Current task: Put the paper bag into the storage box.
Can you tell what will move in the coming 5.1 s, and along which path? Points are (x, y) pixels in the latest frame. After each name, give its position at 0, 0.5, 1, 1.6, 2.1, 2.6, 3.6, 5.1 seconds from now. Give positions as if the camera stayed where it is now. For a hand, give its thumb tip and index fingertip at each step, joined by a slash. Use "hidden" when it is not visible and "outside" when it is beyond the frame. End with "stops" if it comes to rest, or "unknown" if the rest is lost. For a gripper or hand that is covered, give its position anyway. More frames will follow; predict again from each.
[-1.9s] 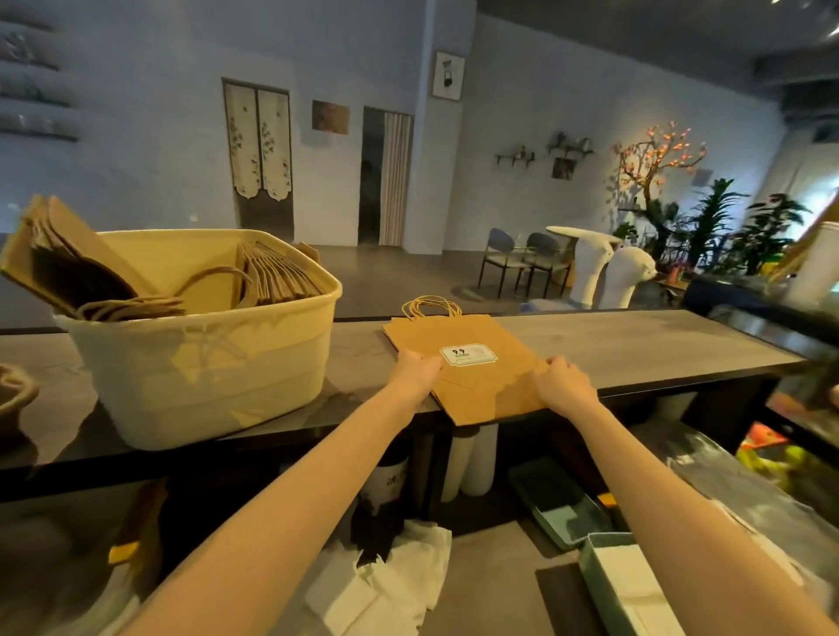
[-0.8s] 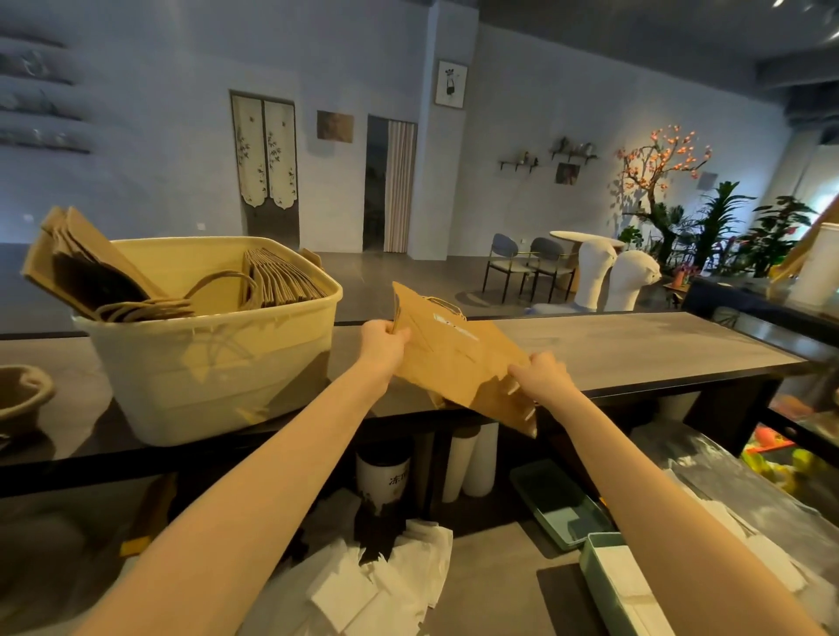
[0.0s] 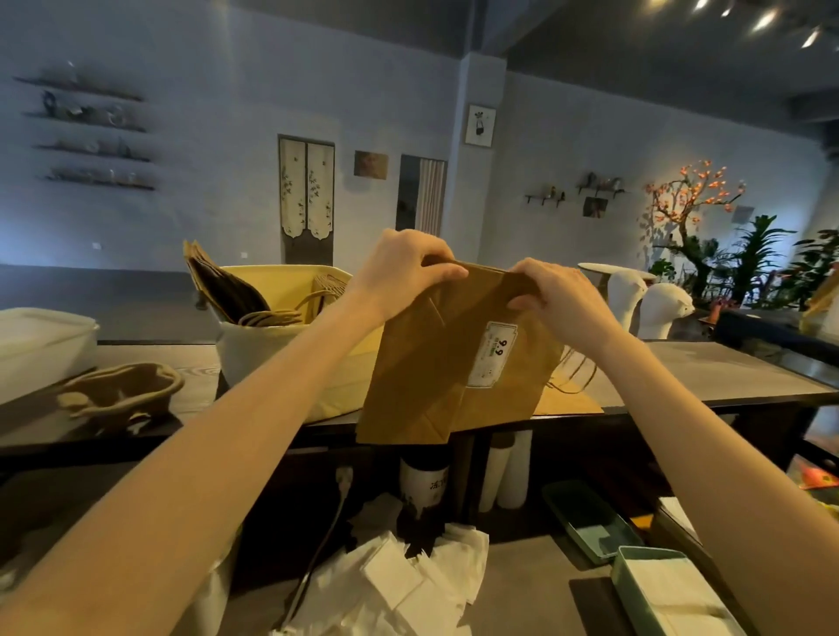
brown paper bag with label: (461, 357) (441, 297) (363, 207) (373, 231) (353, 212) (264, 256) (259, 292) hidden
left hand: (463, 262)/(458, 256) (360, 226)/(321, 170) (259, 240)/(260, 235) (281, 315)/(277, 320) (282, 292)/(273, 298) (264, 272)/(272, 276) (237, 244)/(236, 244) (367, 245)/(379, 264)
right hand: (508, 293)/(502, 273) (483, 212)/(482, 208) (439, 169)/(446, 168) (432, 196)/(438, 201) (408, 174)/(422, 171) (262, 217)/(273, 208) (261, 302)/(255, 291) (381, 253)/(372, 264)

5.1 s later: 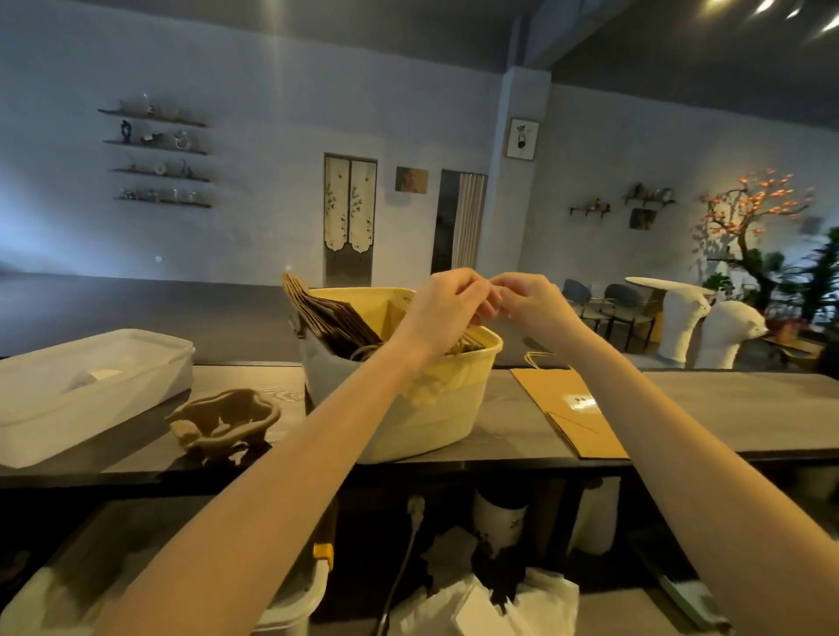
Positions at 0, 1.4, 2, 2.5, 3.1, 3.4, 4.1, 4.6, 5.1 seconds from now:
brown paper bag with label: (577, 409) (609, 402) (596, 388) (568, 348) (459, 206) (453, 219) (362, 306) (356, 333) (359, 342)
left hand: (485, 277)/(497, 297) (565, 390)/(572, 384) (573, 260)/(552, 232) (523, 230)/(512, 191) (359, 252)/(357, 248) (375, 295)/(373, 298) (336, 272)/(351, 298) (335, 277)/(344, 289) (361, 313)/(350, 318)
right hand: (488, 282)/(476, 293) (659, 422)/(680, 428) (629, 306)/(629, 292) (673, 245)/(643, 267) (548, 200)/(536, 210) (515, 213)/(511, 213) (371, 299)/(372, 291) (371, 335)/(361, 324) (377, 312)/(361, 309)

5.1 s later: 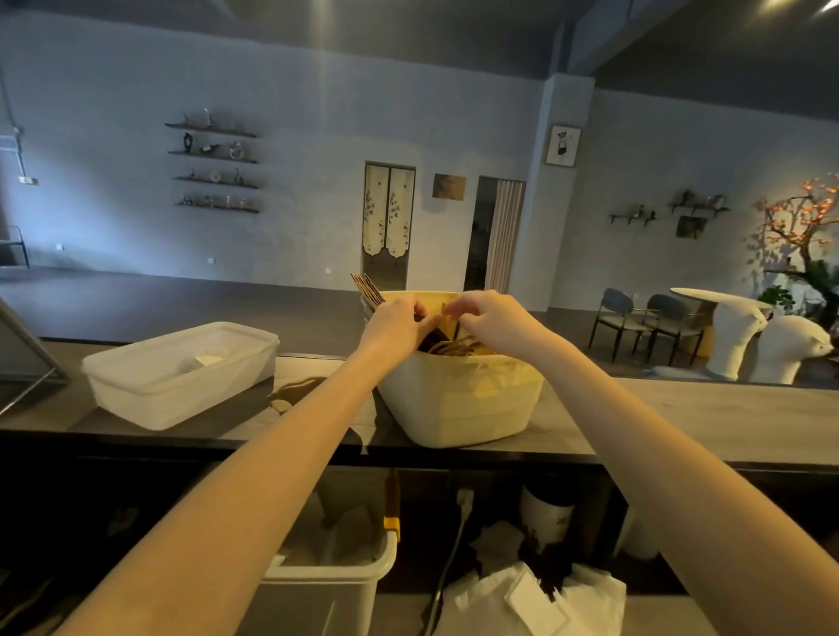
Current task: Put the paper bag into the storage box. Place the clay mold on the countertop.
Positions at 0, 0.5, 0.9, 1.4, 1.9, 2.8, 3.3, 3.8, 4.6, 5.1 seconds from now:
brown paper bag with label: (437, 338) (431, 319) stops
stack of brown pulp cup holders: hidden hidden outside outside outside (248, 443) (309, 361) (310, 382) stops
left hand: (438, 313)/(427, 318) (399, 327)/(407, 328) (245, 503)/(267, 515) outside outside (204, 408)/(215, 428) (275, 322)/(272, 333) (272, 351)/(276, 368) (131, 364)/(114, 370) (144, 382)/(104, 381)
right hand: (455, 313)/(439, 310) (432, 331)/(417, 325) (329, 478)/(309, 473) outside outside (297, 412)/(283, 437) (327, 337)/(342, 354) (327, 359)/(353, 372) (193, 359)/(229, 369) (185, 358)/(229, 358)

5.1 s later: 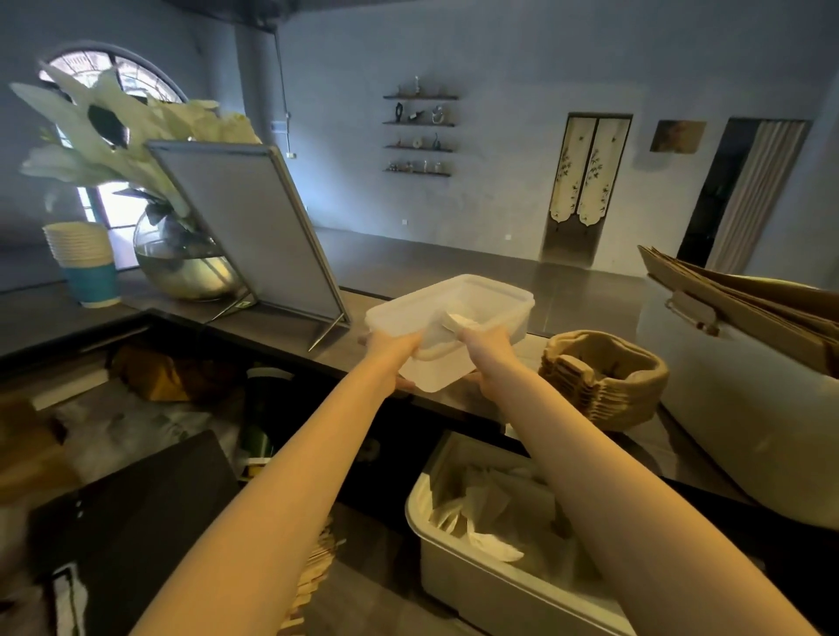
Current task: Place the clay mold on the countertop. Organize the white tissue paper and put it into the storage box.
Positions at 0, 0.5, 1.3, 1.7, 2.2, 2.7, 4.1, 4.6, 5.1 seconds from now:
shallow translucent plastic box: (450, 328) (443, 312) (665, 584) outside outside outside outside stops
left hand: (424, 344)/(386, 335) (332, 327)/(337, 318) (489, 517)/(490, 501) outside outside outside outside outside outside
right hand: (458, 326)/(489, 330) (548, 276)/(538, 289) outside/(812, 567) outside outside outside outside outside outside

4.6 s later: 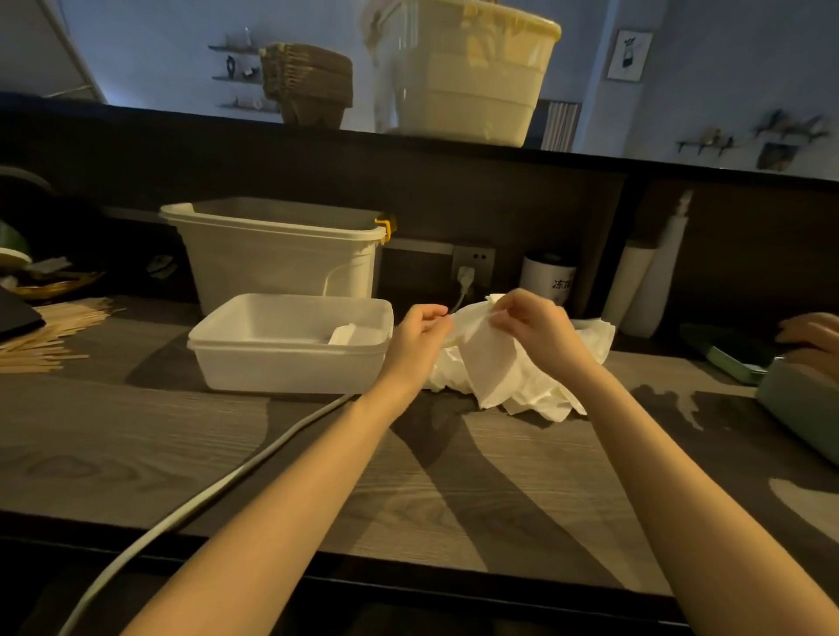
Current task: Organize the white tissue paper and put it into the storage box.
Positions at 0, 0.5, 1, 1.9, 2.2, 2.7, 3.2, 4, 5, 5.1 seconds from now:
white tissue sheet: (485, 354) (471, 347) (449, 346) (440, 348) (444, 345) (448, 374) (448, 397) (456, 368) (445, 355) (451, 357)
white tissue sheet: hidden hidden (495, 355) (497, 340) (481, 375) (481, 373) (474, 361) (460, 347) stops
left hand: (449, 314)/(449, 306) (473, 327)/(460, 318) (439, 323)/(437, 331) (429, 337)/(432, 335) (452, 337)/(435, 286) (463, 341)/(468, 330) (462, 335)/(463, 336) (452, 333)/(436, 317) (450, 348)/(438, 303) (451, 351)/(462, 322)
right hand: (492, 313)/(489, 309) (502, 306)/(501, 303) (503, 339)/(514, 324) (516, 305)/(510, 308) (484, 338)/(475, 339) (489, 329)/(491, 332) (480, 319)/(487, 314) (464, 346)/(466, 350) (460, 358)/(465, 335) (454, 371)/(456, 352)

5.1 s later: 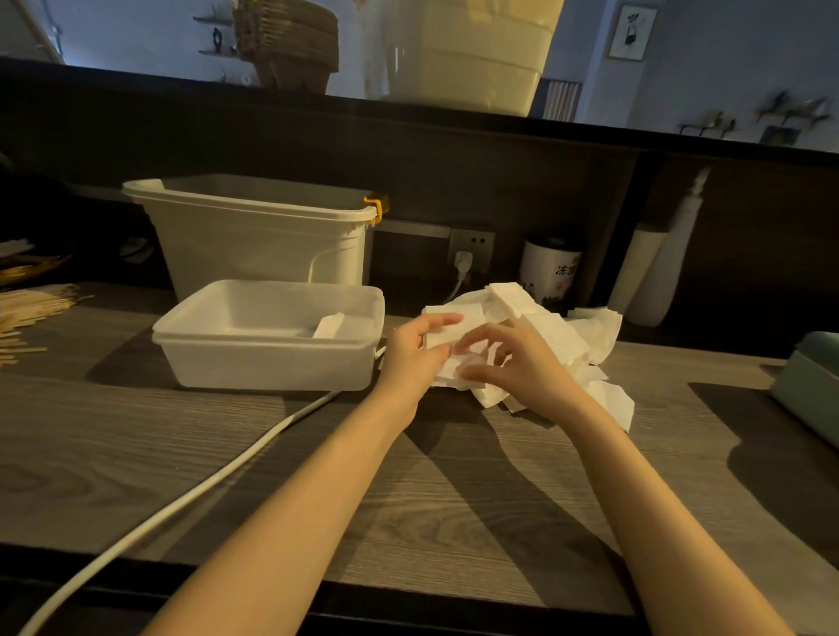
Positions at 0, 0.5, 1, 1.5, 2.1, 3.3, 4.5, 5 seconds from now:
white tissue sheet: (448, 349) (439, 337) (431, 328) (423, 323) (430, 329) (449, 334) hidden hidden
white tissue sheet: (456, 341) (448, 331) (442, 327) (434, 321) (441, 326) (458, 321) (464, 359) (462, 359)
white tissue sheet: hidden hidden (494, 364) (485, 367) (513, 324) (485, 347) (496, 359) (491, 364)
left hand: (449, 343)/(461, 312) (459, 346)/(450, 303) (451, 354)/(439, 301) (444, 347)/(431, 295) (440, 343)/(441, 301) (462, 345)/(464, 312) (480, 377)/(502, 365) (471, 380)/(489, 358)
right hand: (453, 366)/(454, 345) (464, 357)/(469, 349) (503, 336)/(499, 332) (469, 361)/(465, 348) (531, 315)/(527, 303) (462, 359)/(477, 319) (500, 317)/(513, 308) (481, 363)/(483, 341)

